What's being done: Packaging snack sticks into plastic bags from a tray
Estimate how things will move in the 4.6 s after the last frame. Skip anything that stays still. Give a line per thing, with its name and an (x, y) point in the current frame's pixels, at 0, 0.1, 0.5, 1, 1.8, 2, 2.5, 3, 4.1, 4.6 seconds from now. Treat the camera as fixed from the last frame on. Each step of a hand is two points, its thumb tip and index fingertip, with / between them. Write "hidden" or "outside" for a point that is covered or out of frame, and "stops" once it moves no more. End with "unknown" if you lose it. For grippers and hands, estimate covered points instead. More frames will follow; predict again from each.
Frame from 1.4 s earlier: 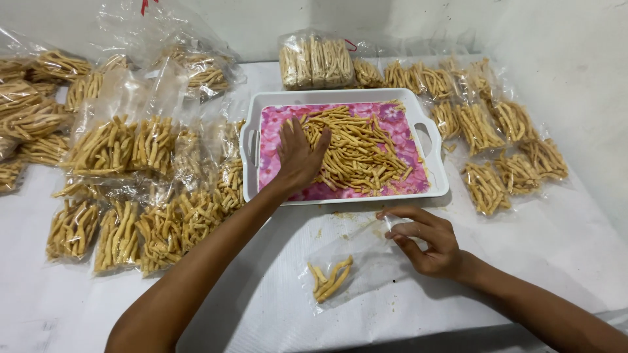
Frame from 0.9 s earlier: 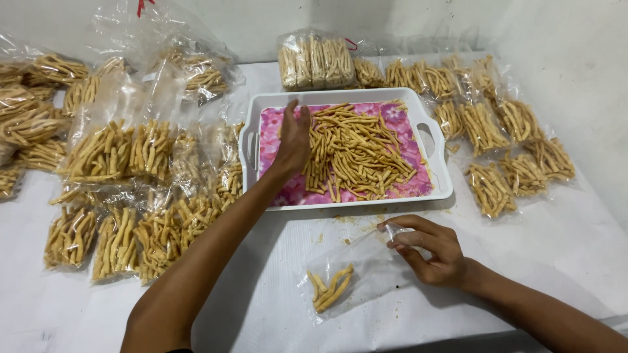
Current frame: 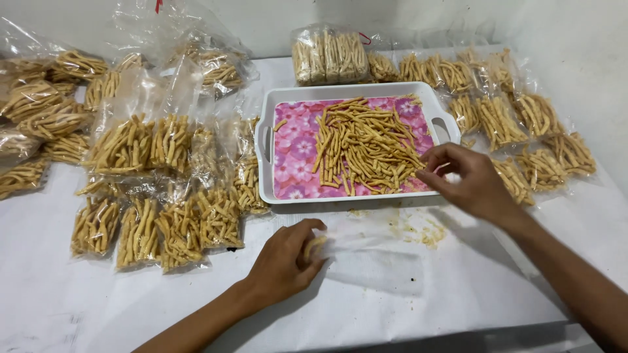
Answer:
clear plastic bag with a few snack sticks: (341, 240) (339, 230) (333, 220) (332, 217) (328, 216) (325, 217) (323, 218) (318, 205) (310, 205) (306, 204)
left hand: (329, 260)/(324, 230) (328, 256)/(319, 224) (326, 251)/(315, 220) (321, 249)/(315, 220) (310, 244)/(312, 216) (310, 245)/(312, 218) (309, 248)/(313, 219) (302, 239)/(303, 208) (305, 232)/(297, 206) (309, 229)/(300, 206)
right hand: (420, 177)/(425, 170) (426, 182)/(430, 169) (421, 150)/(425, 136) (405, 128)/(394, 122) (370, 103)/(351, 104) (345, 107)/(323, 94) (341, 119)/(323, 126) (334, 165)/(310, 166) (342, 186)/(323, 182) (423, 171)/(402, 179)

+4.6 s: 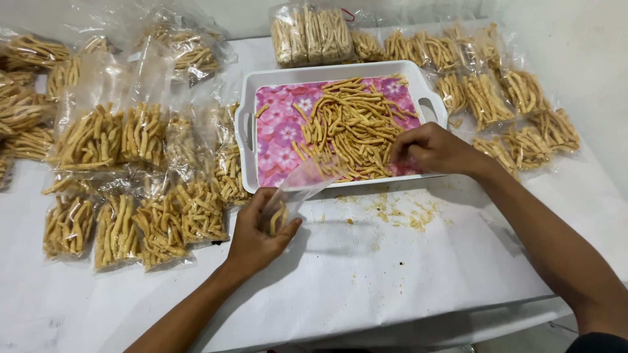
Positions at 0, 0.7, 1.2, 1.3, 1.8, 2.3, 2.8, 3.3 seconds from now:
right hand: (413, 155)/(391, 163) (375, 167)/(349, 172) (347, 171)/(321, 172) (329, 185)/(302, 183) (361, 168)/(340, 168) (393, 159)/(387, 168) (378, 159)/(362, 172) (349, 174)/(337, 172)

